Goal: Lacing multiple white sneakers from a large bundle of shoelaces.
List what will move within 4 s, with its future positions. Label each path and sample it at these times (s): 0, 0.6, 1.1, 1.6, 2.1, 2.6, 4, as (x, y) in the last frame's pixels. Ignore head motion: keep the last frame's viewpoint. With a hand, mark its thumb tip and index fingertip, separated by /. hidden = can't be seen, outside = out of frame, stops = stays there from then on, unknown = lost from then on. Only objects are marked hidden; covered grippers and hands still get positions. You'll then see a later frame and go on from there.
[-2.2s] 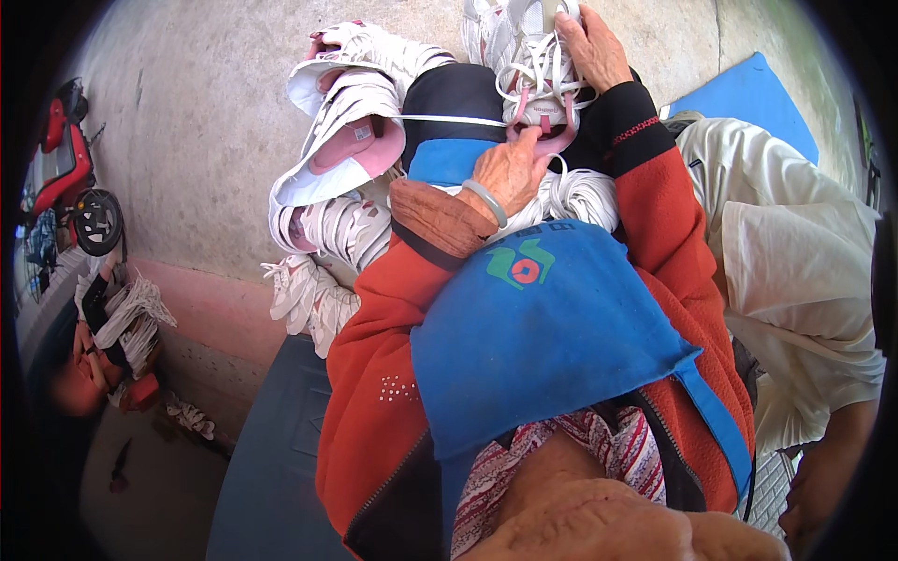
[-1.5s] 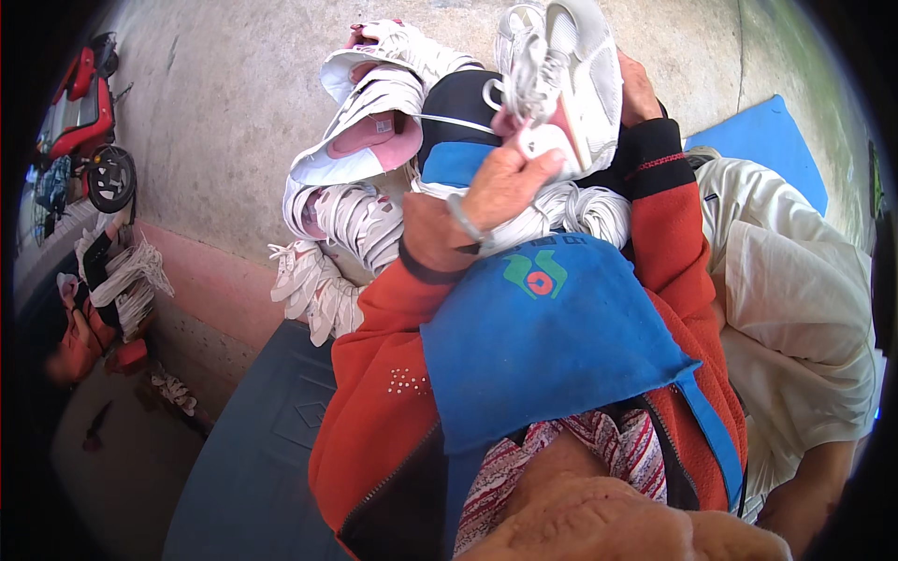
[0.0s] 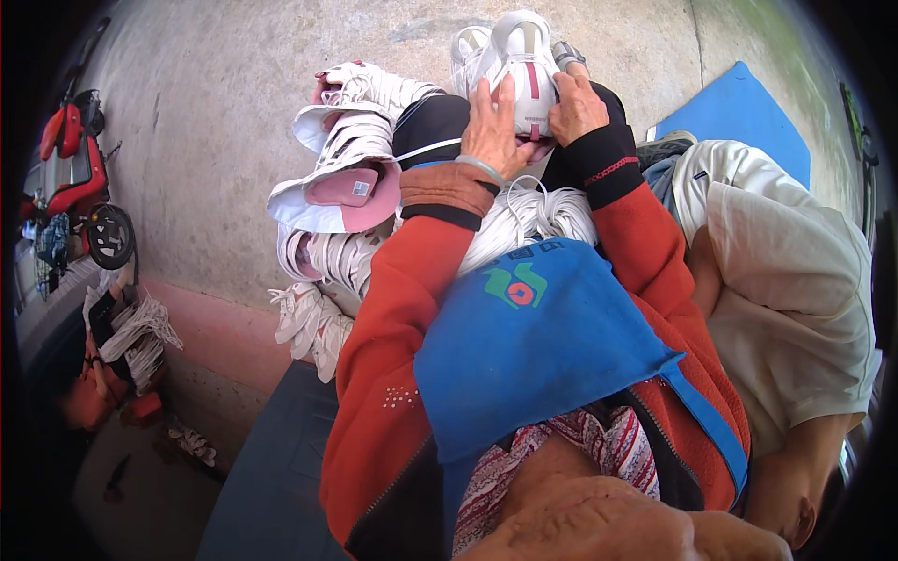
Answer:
white and pink sneaker upper: (525, 81) (521, 89) (488, 98) (495, 109) (508, 91) (512, 96) (522, 93)
bundle of white shoelaces: (519, 224) (519, 224) (519, 224) (519, 224) (519, 224) (519, 224) (554, 208)
left hand: (534, 141)/(508, 72) (528, 151)/(529, 101) (415, 40)/(403, 38) (490, 34)/(477, 37) (475, 34)/(466, 35) (524, 174)/(531, 119) (579, 203)/(582, 161)
right hand: (557, 99)/(563, 82) (540, 30)/(538, 35) (501, 37)/(511, 34) (499, 76)/(534, 35) (524, 54)/(548, 42) (540, 139)/(548, 100) (660, 121)/(646, 122)

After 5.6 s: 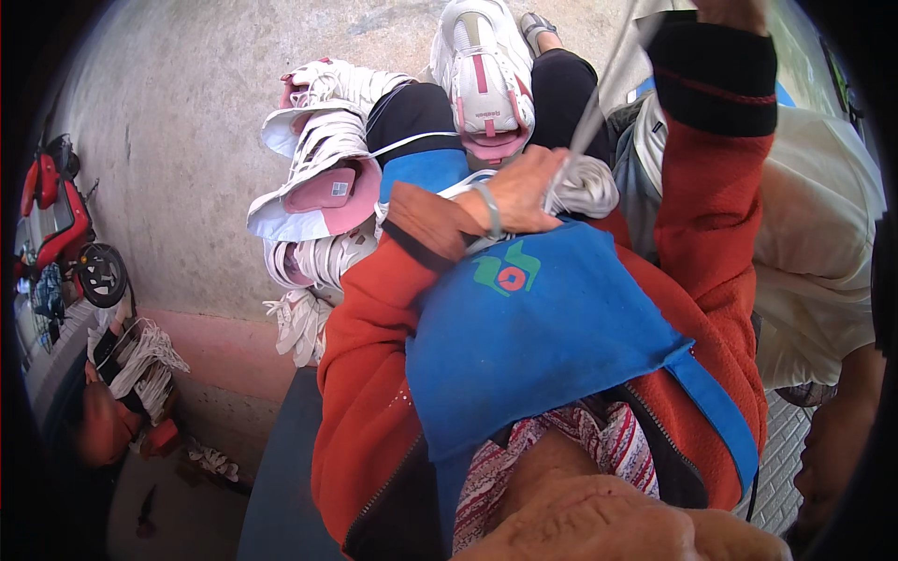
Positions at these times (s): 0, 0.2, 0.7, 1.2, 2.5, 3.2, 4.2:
white shoelace: (606, 84) (559, 64) (542, 33) (507, 58) (738, 186) (360, 119) (479, 67)
bundle of white shoelaces: (540, 194) (487, 207) stops
left hand: (558, 214)/(566, 151) (556, 144)/(538, 89) (529, 40)/(529, 30) outside (203, 74)/(210, 86) (191, 225)/(200, 212) (460, 93)/(458, 85)

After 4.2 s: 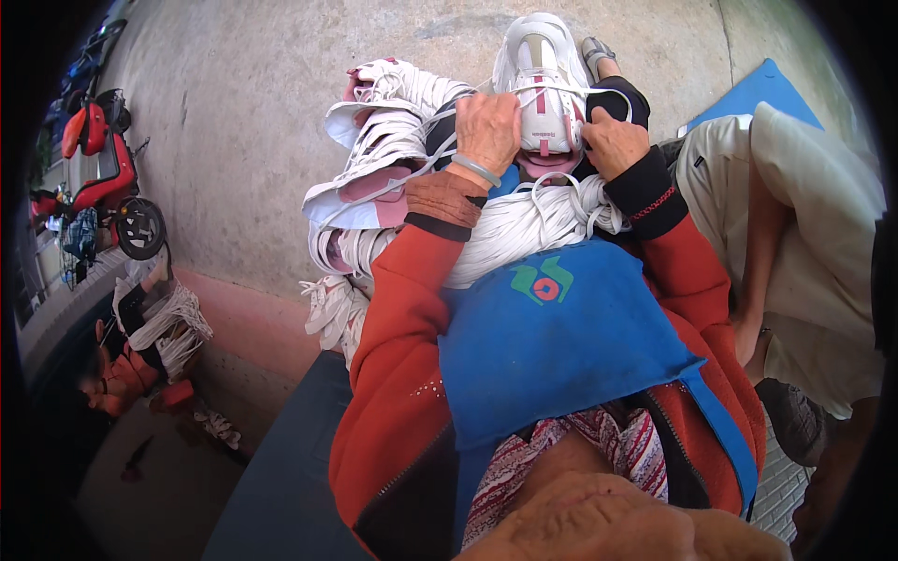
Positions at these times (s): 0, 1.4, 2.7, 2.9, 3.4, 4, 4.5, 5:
white shoelace: (540, 87) (552, 82) (541, 77) (541, 75) (538, 79) (537, 78) (524, 79) (511, 78)
left hand: (520, 110)/(518, 102) (512, 110)/(507, 113) (525, 80)/(519, 83) (523, 80)/(518, 79) (531, 89)/(523, 86) (533, 90)/(524, 85) (517, 87)/(517, 82) (513, 82)/(518, 86)
right hand: (594, 144)/(598, 140) (585, 82)/(586, 74) (578, 88)/(578, 84) (575, 87)/(575, 82) (564, 86)/(566, 86) (564, 89)/(560, 85) (551, 87)/(549, 81) (526, 79)/(527, 68)

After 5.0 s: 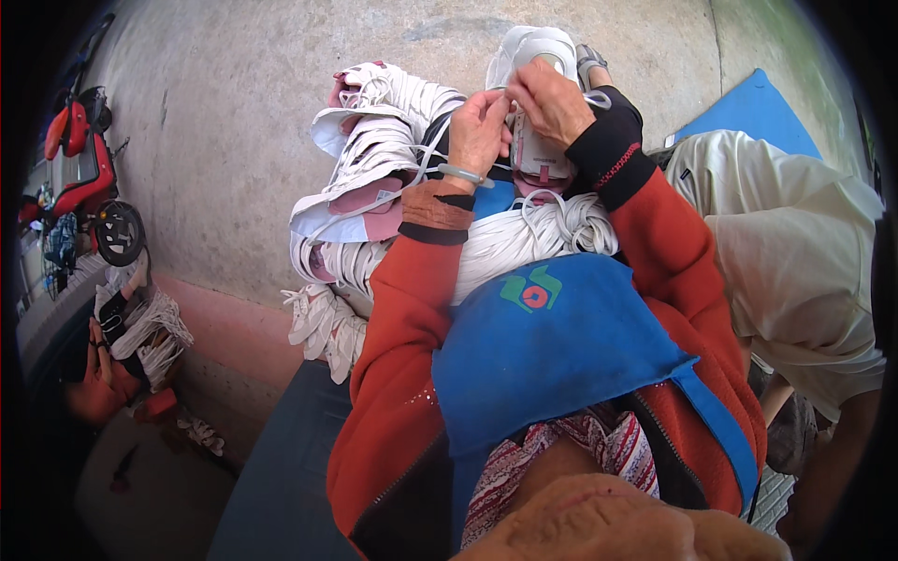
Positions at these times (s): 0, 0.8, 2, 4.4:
white shoelace: (504, 91) (524, 83) (445, 178) (543, 179)
left hand: (506, 96)/(509, 99) (527, 84)/(537, 92) unknown
right hand: (520, 94)/(520, 82) (535, 81)/(529, 70) (545, 102)/(546, 96) unknown

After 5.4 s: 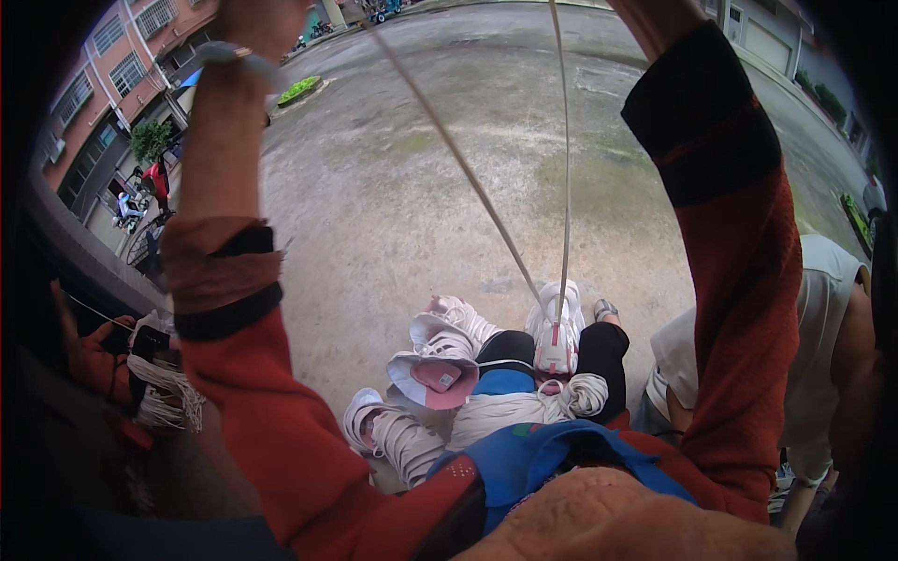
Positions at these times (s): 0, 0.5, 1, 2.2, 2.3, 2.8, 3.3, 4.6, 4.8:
white shoelace: (553, 320) (551, 346) (555, 313) (560, 332) stops

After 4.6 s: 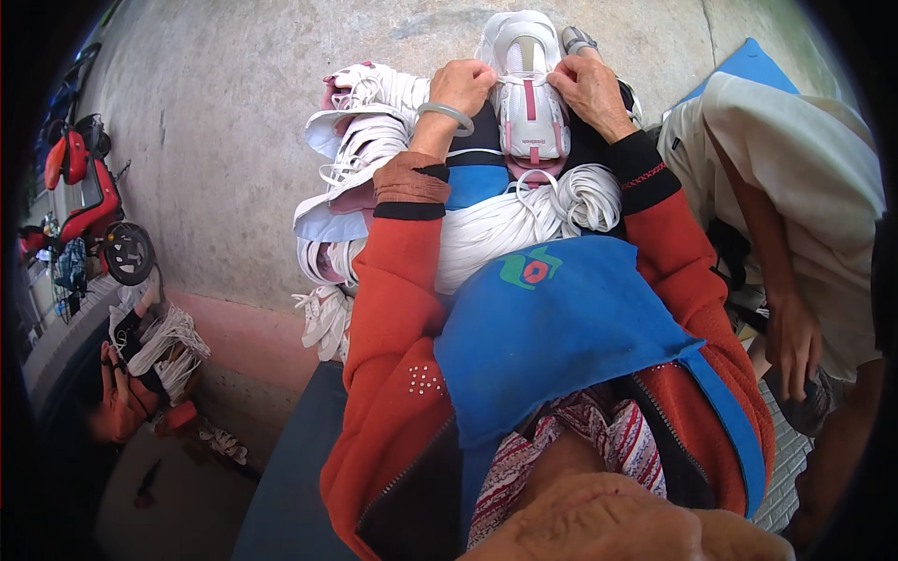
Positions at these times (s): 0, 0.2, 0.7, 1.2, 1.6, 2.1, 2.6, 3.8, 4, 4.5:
left hand: (496, 73)/(491, 75) (502, 71)/(494, 72) (502, 73)/(498, 77) (511, 76)/(501, 77) (520, 81)/(510, 74) (544, 98)/(522, 67) (542, 96)/(537, 89) (515, 108)/(508, 71) (515, 109)/(508, 70) (511, 93)/(497, 64)
right hand: (556, 71)/(562, 73) (551, 75)/(562, 75) (551, 98)/(561, 88) (558, 96)/(563, 90) (560, 90)/(562, 85) (561, 94)/(556, 80) (560, 95)/(557, 84) (534, 95)/(543, 91) (528, 89)/(541, 89) (526, 79)/(540, 80)

